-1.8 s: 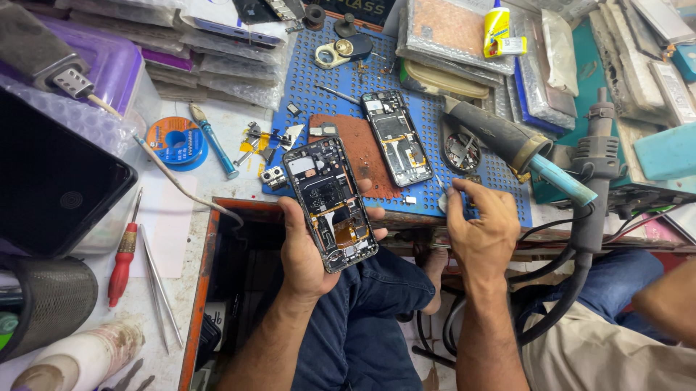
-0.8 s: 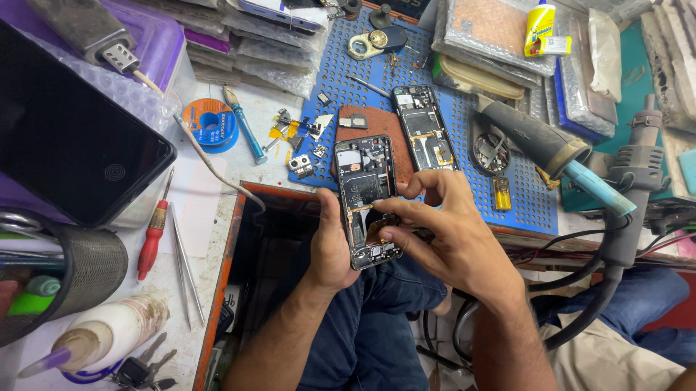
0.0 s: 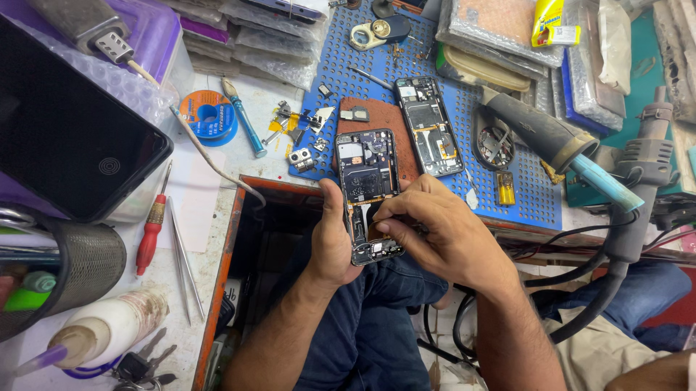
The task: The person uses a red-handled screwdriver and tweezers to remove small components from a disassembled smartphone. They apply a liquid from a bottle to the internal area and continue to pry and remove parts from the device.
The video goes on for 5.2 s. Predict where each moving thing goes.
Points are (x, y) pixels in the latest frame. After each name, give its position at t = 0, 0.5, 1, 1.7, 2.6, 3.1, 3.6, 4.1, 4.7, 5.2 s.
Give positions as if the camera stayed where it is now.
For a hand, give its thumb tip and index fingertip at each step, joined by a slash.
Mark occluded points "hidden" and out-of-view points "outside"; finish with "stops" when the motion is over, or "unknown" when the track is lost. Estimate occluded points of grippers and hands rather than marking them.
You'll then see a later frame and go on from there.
black opened smartphone chassis with internal components: (370, 197) (371, 197) (370, 197) (372, 198) (373, 198) (377, 202) (375, 201) (377, 200) (318, 180) (310, 182)
brown flex cable: (375, 229) (374, 230) (374, 231) (376, 234) hidden hidden hidden hidden (379, 150) (371, 130)
left hand: (323, 184)/(392, 182) (325, 186)/(392, 182) (329, 191)/(392, 183) (323, 189)/(395, 184) (322, 185)/(392, 185) (326, 191)/(396, 188) (327, 189)/(398, 184) (325, 191)/(400, 184) (255, 186)/(332, 149) (249, 190)/(332, 158)
right hand: (383, 231)/(382, 219) (382, 229)/(381, 220) (383, 230)/(382, 220) (385, 235)/(384, 225) (390, 254)/(383, 241) (399, 244)/(393, 228) (395, 240)/(388, 223) (401, 232)/(396, 222) (385, 150)/(386, 140) (409, 129)/(412, 103)

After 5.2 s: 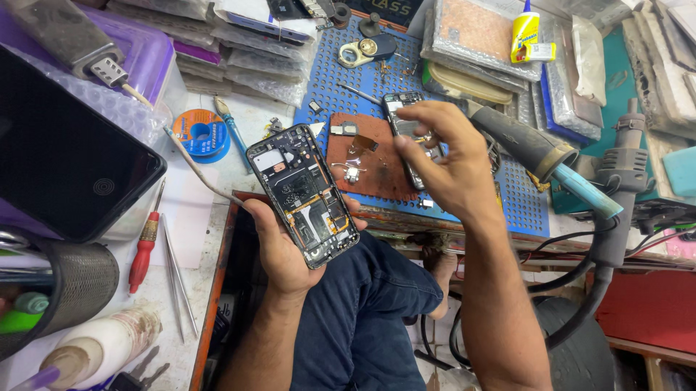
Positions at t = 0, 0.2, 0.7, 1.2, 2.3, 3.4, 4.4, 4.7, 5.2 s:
black opened smartphone chassis with internal components: (303, 195) (309, 196) (334, 211) (322, 228) (351, 256) (342, 256) stops
left hand: (242, 205)/(324, 171) (248, 203)/(327, 168) (289, 245)/(359, 196) (306, 281)/(344, 193) (398, 283)/(308, 227) (384, 266)/(329, 248) (382, 264)/(331, 249) stops
right hand: (399, 143)/(401, 118) (400, 209)/(400, 190) (373, 265)/(369, 241) (412, 249)/(421, 234) (480, 186)/(489, 185) (385, 220)/(384, 202) (380, 220)/(379, 202) (386, 209)/(381, 198) (379, 214)/(378, 201)

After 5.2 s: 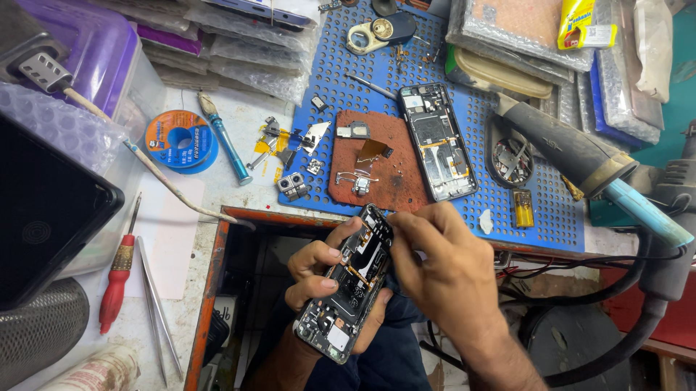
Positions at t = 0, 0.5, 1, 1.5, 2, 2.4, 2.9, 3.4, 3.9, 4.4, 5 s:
black opened smartphone chassis with internal components: (346, 282) (346, 281) (344, 281) (344, 280) (340, 278) (336, 278) (340, 282) (342, 285) (345, 282) (341, 286) (337, 304)
small black phone component: hidden hidden hidden hidden hidden hidden hidden hidden (415, 223) (495, 261) (487, 250)
left hand: (389, 292)/(331, 280) (385, 294)/(332, 278) (384, 293)/(330, 274) (382, 292)/(328, 274) (383, 294)/(326, 270) (382, 297)/(322, 269) (387, 297)/(329, 277) (391, 297)/(332, 281) (389, 295)/(329, 274) (374, 338)/(277, 234) (299, 301)/(335, 263)
right hand: (393, 235)/(392, 219) (404, 220)/(402, 211) (403, 219)/(401, 209) (401, 221)/(400, 210) (407, 219)/(405, 203) (396, 234)/(399, 214) (383, 229)/(390, 211) (377, 219)/(383, 209) (418, 225)/(426, 217) (480, 250)/(485, 243) (505, 251)/(492, 249)

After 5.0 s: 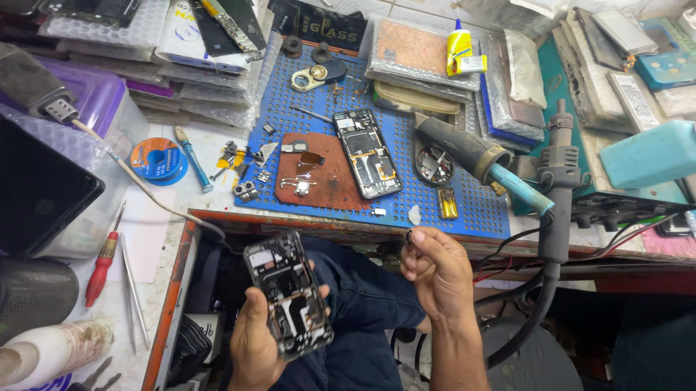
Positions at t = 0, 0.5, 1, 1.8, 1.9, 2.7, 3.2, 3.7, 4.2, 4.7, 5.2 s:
black opened smartphone chassis with internal components: (287, 295) (284, 331) (281, 342) (301, 294) (303, 291) (328, 270) (375, 123) (405, 42) (423, 70) (428, 51) (426, 49)
small black phone component: (409, 236) (409, 232) (388, 239) (361, 276) (360, 279) (373, 276) (417, 272) (413, 273) (396, 273) (388, 275) (397, 274)
yellow glue tube with blue cap: (459, 51) (459, 51) (459, 51) (459, 51) (459, 51) (459, 51) (459, 51) (459, 51) (469, 56) (480, 51) (480, 51)
left hand: (250, 291)/(287, 264) (279, 322)/(248, 298) (271, 324)/(235, 302) (280, 264)/(282, 240) (283, 261)/(284, 237) (328, 278)/(290, 232) (385, 121)/(338, 89) (429, 39)/(355, 26) (424, 46)/(352, 23) (408, 58)/outside (413, 58)/outside
right hand: (422, 233)/(413, 234) (421, 232)/(412, 234) (398, 239)/(389, 240) (371, 272)/(363, 270) (368, 277)/(361, 277) (386, 277)/(375, 268) (429, 274)/(415, 270) (421, 272)/(413, 272) (406, 270)/(397, 273) (396, 272)/(387, 272) (406, 270)/(396, 270)

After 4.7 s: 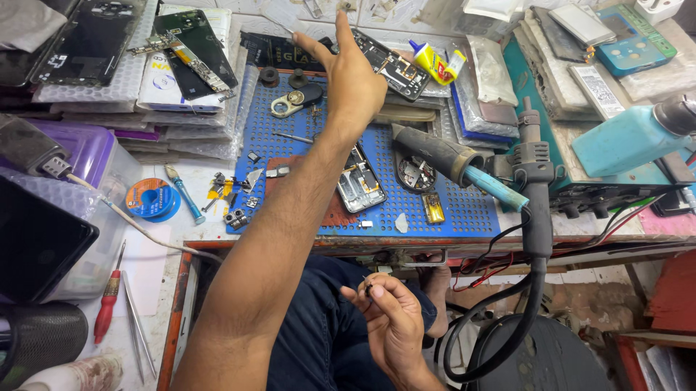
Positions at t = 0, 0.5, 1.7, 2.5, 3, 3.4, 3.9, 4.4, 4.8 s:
black smartphone frame with orange flex strips: (358, 179) (358, 179) (358, 179) (380, 179) (423, 145) (299, 291) (257, 319) (247, 314) (246, 314)
small black phone component: (369, 290) (378, 288) (406, 284) (396, 287) (407, 277) (390, 277) hidden hidden hidden
left hand: (368, 75)/(332, 5) (372, 74)/(338, 17) (361, 159)/(368, 152) (347, 186)/(378, 153) (398, 180)/(402, 106) (344, 304)/(296, 252) (306, 324)/(255, 290) (300, 328)/(253, 289) (299, 327)/(253, 290)
right hand: (376, 286)/(368, 286) (386, 283)/(376, 284) (415, 282)/(404, 281) (407, 285)/(395, 283) (419, 276)/(407, 275) (400, 277)/(391, 274) (290, 298)/(291, 289) (277, 292)/(278, 285) (276, 290)/(278, 284)

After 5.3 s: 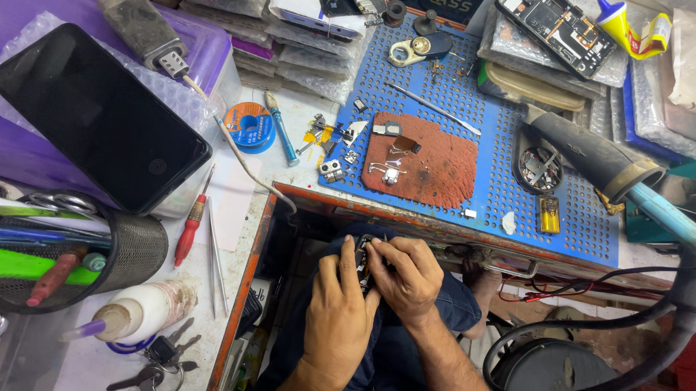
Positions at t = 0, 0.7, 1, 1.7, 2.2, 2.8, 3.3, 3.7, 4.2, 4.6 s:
black smartphone frame with orange flex strips: (362, 266) (371, 269) (372, 269) (371, 271) (371, 272) (371, 274) (371, 276) (369, 285) (401, 299) (407, 300)
left hand: (383, 288)/(347, 241) (386, 292)/(361, 244) (387, 292)/(364, 242) (388, 290)/(365, 240) (387, 291)/(364, 241) (388, 294)/(366, 240) (387, 291)/(366, 238) (392, 303)/(360, 234) outside/(370, 247) (458, 304)/(393, 256)
right hand: (369, 244)/(378, 240) (372, 244)/(386, 231) (373, 244)/(388, 232) (379, 248)/(388, 230) (377, 243)/(384, 233) (378, 242)/(385, 232) (378, 241)/(381, 233) (382, 246)/(384, 233) (421, 246)/(414, 237) (452, 248)/(428, 235)

